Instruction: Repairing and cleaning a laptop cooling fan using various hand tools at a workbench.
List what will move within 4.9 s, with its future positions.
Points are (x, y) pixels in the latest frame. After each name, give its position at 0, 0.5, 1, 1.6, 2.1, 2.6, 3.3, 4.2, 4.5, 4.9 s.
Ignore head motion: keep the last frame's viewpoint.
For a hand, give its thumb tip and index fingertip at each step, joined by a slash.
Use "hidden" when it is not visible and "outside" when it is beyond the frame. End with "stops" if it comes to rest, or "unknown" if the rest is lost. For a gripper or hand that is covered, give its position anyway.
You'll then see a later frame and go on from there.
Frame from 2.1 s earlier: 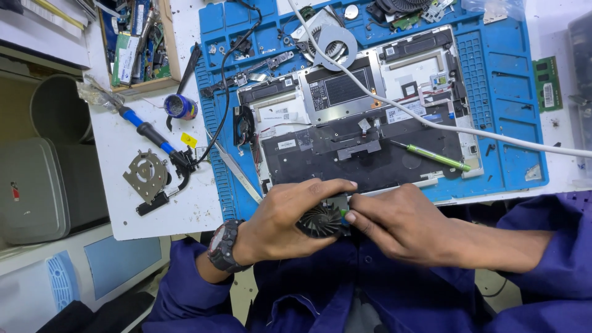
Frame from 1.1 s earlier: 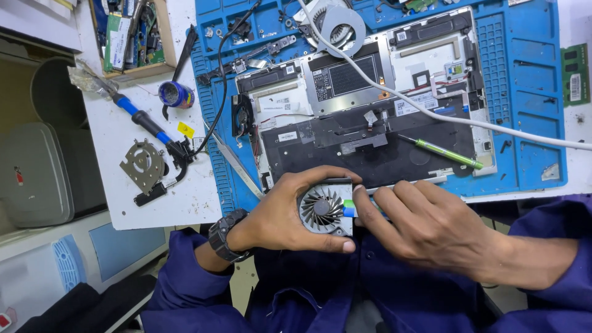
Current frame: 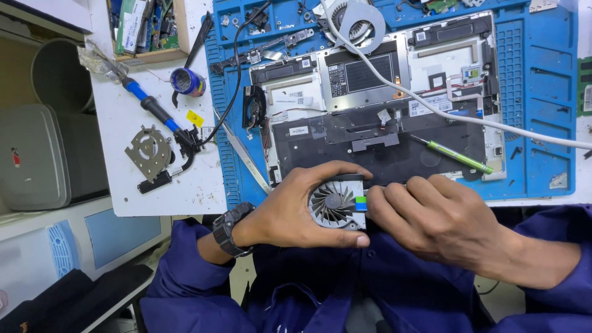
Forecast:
grey and black laptop fan housing: (338, 203) (339, 202) (345, 213) (347, 213) (346, 217) stops
black fan impeller: (333, 202) (335, 204) (339, 214) (340, 206) (340, 219) stops
flat metal pry tool with green and blue label: (364, 203) (381, 208) (393, 224) (399, 238) (400, 247) (387, 254) (394, 250) (393, 240) stops
left hand: (363, 242)/(370, 176) (355, 233)/(369, 162) (365, 240)/(372, 191) (364, 213)/(370, 191) (357, 196)/(368, 191) (355, 193)/(367, 192) (354, 192)/(369, 196) (350, 191)/(368, 193) (346, 194)/(368, 195) (343, 197)/(366, 196)
right hand: (369, 195)/(389, 196) (373, 202)/(379, 190) (391, 239)/(376, 208) (385, 244)/(392, 232) (405, 259)/(399, 251) (381, 262)/(383, 255) (389, 256)/(393, 251) (390, 250)/(388, 240) stops

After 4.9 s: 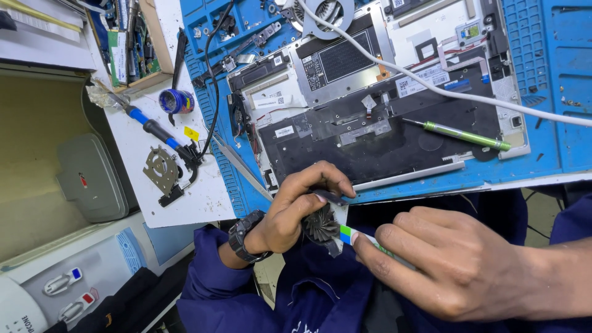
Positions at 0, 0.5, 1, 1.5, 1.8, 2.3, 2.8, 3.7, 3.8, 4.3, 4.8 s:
grey and black laptop fan housing: (326, 222) (327, 222) (328, 222) (328, 223) (329, 221) (329, 217) (324, 184) (321, 165) stops
black fan impeller: (320, 224) (323, 224) (323, 225) (324, 226) (324, 224) (324, 219) (322, 190) (316, 167) (315, 166) (320, 165) (318, 162)
flat metal pry tool with green and blue label: (369, 243) (369, 242) (370, 244) (370, 244) (366, 240) (367, 232) (356, 193) (351, 171) (350, 171) (356, 167) (349, 166)
left hand: (322, 198)/(350, 193) (325, 198)/(352, 194) (324, 197)/(353, 195) (324, 199)/(351, 198) (323, 195)/(351, 195) (319, 191)/(346, 192) (317, 177)/(303, 177) (297, 172)/(326, 146) (308, 173)/(324, 145) (326, 173)/(321, 140) (324, 170)/(323, 135)
right hand: (370, 253)/(362, 243) (371, 249)/(360, 239) (373, 255)/(363, 245) (372, 256)/(364, 247) (369, 248)/(361, 238) (375, 244)/(361, 234) (365, 203)/(359, 195) (360, 175)/(352, 163) (362, 174)/(352, 161) (361, 173)/(360, 152) (372, 165)/(374, 178)

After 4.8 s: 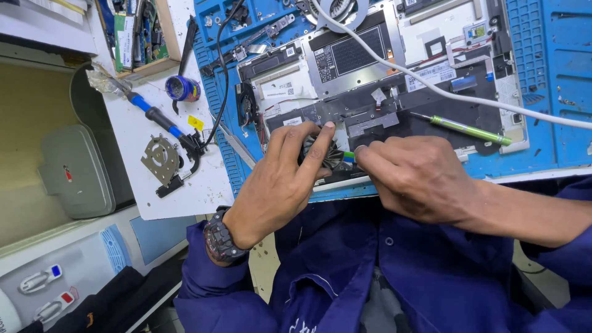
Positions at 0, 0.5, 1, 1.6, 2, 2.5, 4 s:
flat metal pry tool with green and blue label: (353, 158) (359, 158) (357, 154) (351, 152) (354, 155) (370, 162) (368, 164)
left hand: (329, 161)/(331, 125) (327, 164)/(328, 132) (325, 162)/(330, 130) (312, 159)/(332, 130) (322, 165)/(331, 136) (345, 181)/(337, 125) (342, 177)/(334, 127)
right hand: (376, 158)/(378, 170) (364, 165)/(372, 154) (361, 163)/(366, 148) (363, 154)/(360, 151) (358, 163)/(372, 159) (364, 170)/(361, 148) (359, 156)/(363, 146)

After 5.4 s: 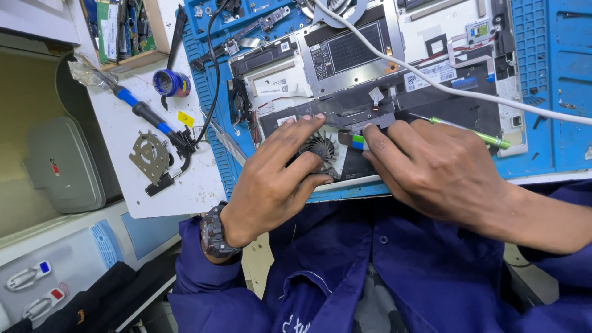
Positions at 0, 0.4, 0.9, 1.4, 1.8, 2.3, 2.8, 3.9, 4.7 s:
grey and black laptop fan housing: (321, 153) (321, 153) (321, 152) (327, 163) (331, 163) (329, 155) (330, 159) (322, 200) (319, 200)
black fan impeller: (318, 151) (318, 151) (316, 152) (323, 160) (326, 161) (328, 155) (328, 160) (318, 202) (316, 201)
flat metal pry tool with green and blue label: (364, 143) (364, 166) (366, 156) (383, 178) (378, 173) (376, 160) (375, 158) (352, 194) (350, 190)
left hand: (335, 176)/(313, 169) (333, 176)/(320, 164) (333, 177)/(317, 164) (326, 188)/(325, 146) (324, 184)/(332, 144) (336, 182)/(335, 145) (335, 178)/(335, 164) (346, 234)/(346, 173) (340, 234)/(346, 173)
right hand: (365, 151)/(371, 129) (370, 170)/(377, 158) (363, 167)/(367, 145) (385, 187)/(374, 174) (386, 170)/(370, 173) (372, 172)/(368, 142) (364, 167)/(373, 163) (354, 200)/(381, 202) (351, 196)/(383, 199)

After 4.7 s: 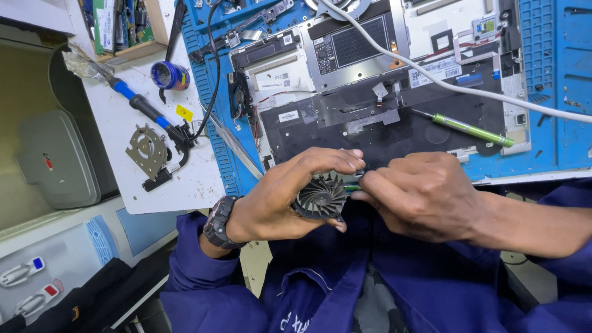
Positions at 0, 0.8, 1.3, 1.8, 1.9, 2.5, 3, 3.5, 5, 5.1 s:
grey and black laptop fan housing: (324, 196) (329, 189) (322, 184) (329, 186) (331, 188) (334, 196) (329, 189) (330, 194) stops
black fan impeller: (321, 197) (323, 191) (325, 182) (345, 187) (350, 188) (352, 194) (347, 183) (346, 191) (314, 186) (315, 187)
flat metal pry tool with green and blue label: (354, 187) (359, 185) (379, 179) (369, 226) (362, 224) (352, 222) (350, 223) (355, 226) (389, 199) (392, 198)
left hand: (345, 231)/(352, 169) (351, 223)/(354, 162) (351, 219)/(343, 151) (358, 202)/(338, 147) (344, 182)/(339, 147) (354, 189)/(345, 155) (349, 198)/(335, 137) (358, 210)/(345, 144) (312, 241)/(349, 159) (315, 241)/(353, 161)
right hand: (356, 193)/(387, 196) (360, 192)/(390, 195) (386, 197)/(395, 180) (337, 214)/(340, 166) (334, 215)/(339, 166) (343, 209)/(340, 171) (348, 211)/(324, 189) (370, 194)/(332, 177) (382, 204)/(370, 181) (383, 200)/(369, 179)

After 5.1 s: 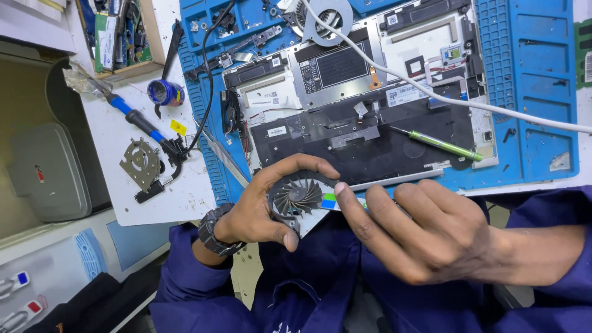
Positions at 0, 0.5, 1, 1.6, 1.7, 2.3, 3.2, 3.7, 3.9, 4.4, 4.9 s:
grey and black laptop fan housing: (303, 201) (305, 197) (313, 206) (319, 197) (315, 188) (308, 172) (335, 189) (335, 189) (334, 189) (333, 194) (325, 189)
black fan impeller: (298, 197) (297, 193) (301, 202) (309, 61) stops
flat metal pry tool with green and blue label: (356, 203) (343, 202) (348, 204) (366, 191) (366, 185) (369, 134) stops
left hand: (289, 244)/(329, 171) (293, 223)/(334, 173) (304, 245)/(337, 180) (335, 239)/(336, 164) (342, 218)/(331, 156) (331, 202)/(306, 139) (311, 194)/(305, 183) (302, 188)/(311, 182) (295, 193)/(315, 184) (309, 209)/(280, 169) (308, 202)/(290, 153)
right hand: (352, 206)/(340, 187) (345, 210)/(358, 193) (342, 208)/(391, 217) (367, 197)/(390, 185) (373, 189)/(383, 173) (374, 142)/(374, 123) (347, 211)/(359, 201) (345, 216)/(367, 208) (345, 215)/(367, 209) (357, 207)/(359, 200) (346, 198)/(348, 181)

